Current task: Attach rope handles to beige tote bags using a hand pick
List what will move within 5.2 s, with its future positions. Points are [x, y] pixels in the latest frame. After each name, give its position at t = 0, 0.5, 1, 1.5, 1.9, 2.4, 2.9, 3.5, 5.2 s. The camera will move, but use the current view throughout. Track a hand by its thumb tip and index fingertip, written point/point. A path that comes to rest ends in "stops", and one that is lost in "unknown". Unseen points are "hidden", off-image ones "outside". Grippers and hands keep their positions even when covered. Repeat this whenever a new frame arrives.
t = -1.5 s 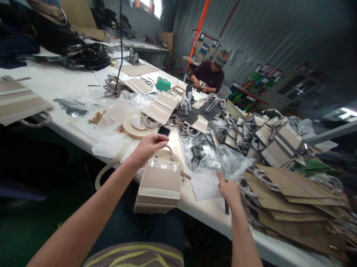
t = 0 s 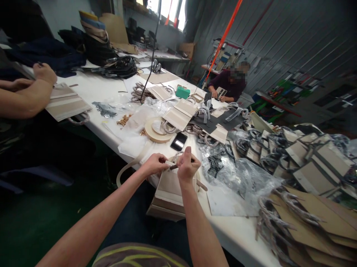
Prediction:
beige handbag: [170, 193] [166, 192] [167, 193] [168, 192] [168, 189] [166, 192] [169, 192] [166, 193] [177, 192]
dark metal hand pick: [178, 165] [170, 165] [172, 166] [173, 166] [172, 163] [169, 167] [173, 160] [171, 166] hidden
right hand: [189, 147]/[182, 164] [180, 145]/[178, 162] [184, 140]/[185, 157] [183, 138]/[185, 153] [183, 136]/[183, 150] [178, 143]/[177, 160] [181, 131]/[184, 145] [184, 144]/[180, 162] unknown

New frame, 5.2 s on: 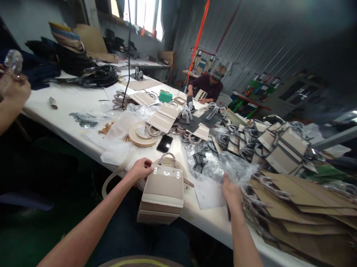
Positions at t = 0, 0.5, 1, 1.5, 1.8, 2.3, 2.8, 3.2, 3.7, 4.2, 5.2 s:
long beige tape strip: [108, 180] [108, 180] [108, 180] [113, 179] [115, 177] [131, 169] [99, 179] [111, 181] [118, 170] [116, 172] [115, 174]
left hand: [154, 169]/[152, 165] [153, 170]/[153, 165] [105, 175]/[102, 176] [129, 173]/[130, 180] [126, 180]/[129, 186] [134, 159]/[128, 168] [152, 179]/[153, 183] [161, 185]/[156, 192] [165, 168]/[158, 171] [161, 169]/[156, 170] [162, 170]/[159, 175]

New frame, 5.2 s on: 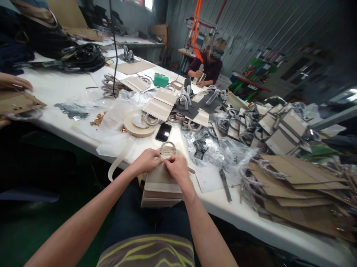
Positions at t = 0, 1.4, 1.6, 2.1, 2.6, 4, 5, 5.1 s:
beige handbag: [162, 182] [165, 187] [165, 187] [164, 188] [166, 187] [170, 182] [170, 185] [169, 184]
long beige tape strip: [114, 166] [116, 173] [115, 174] [121, 177] [125, 176] [135, 176] [124, 180] [124, 179]
left hand: [163, 159]/[160, 164] [155, 174]/[152, 180] [158, 175]/[155, 182] [155, 173]/[156, 183] [161, 168]/[158, 176] [164, 176]/[166, 181] [158, 177]/[159, 186] [157, 177]/[158, 187]
right hand: [167, 160]/[165, 163] [176, 170]/[174, 163] [166, 170]/[167, 160] [161, 160]/[161, 164] [160, 157]/[159, 160] [156, 161]/[155, 163] [157, 161]/[159, 166] [157, 161]/[159, 165]

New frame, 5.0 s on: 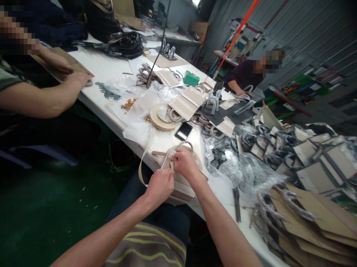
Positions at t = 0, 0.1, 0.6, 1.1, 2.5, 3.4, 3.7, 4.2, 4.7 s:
beige handbag: [181, 184] [180, 183] [180, 182] [179, 183] [181, 172] [172, 173] [173, 172] stops
long beige tape strip: [141, 166] [140, 165] [140, 160] [138, 161] [152, 169] [161, 165] [163, 164] stops
left hand: [172, 172]/[172, 182] [172, 172]/[171, 182] [176, 164]/[173, 177] [174, 169]/[169, 177] [194, 186]/[189, 192] [195, 172]/[195, 177] [198, 173]/[198, 179] [197, 173]/[199, 180] [196, 177]/[197, 188]
right hand: [173, 157]/[173, 162] [173, 157]/[173, 162] [173, 158]/[174, 162] [174, 158]/[174, 162] [190, 179]/[189, 175] [197, 162]/[193, 163] [196, 162]/[193, 163] [198, 164]/[196, 163] [195, 167]/[193, 169]

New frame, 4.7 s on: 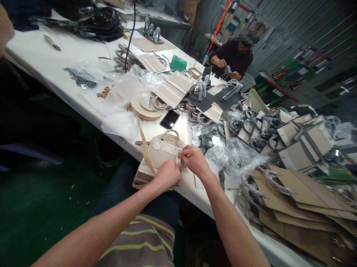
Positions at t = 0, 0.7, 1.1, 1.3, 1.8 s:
long beige tape strip: [146, 153] [146, 154] [145, 159] [112, 154] [84, 127]
left hand: [180, 165]/[180, 175] [179, 165]/[180, 174] [184, 179]/[182, 190] [159, 172]/[155, 182] [125, 126]/[121, 131]
right hand: [179, 155]/[177, 157] [180, 154]/[178, 160] [180, 155]/[178, 159] [178, 155]/[180, 153] [189, 149]/[188, 149]

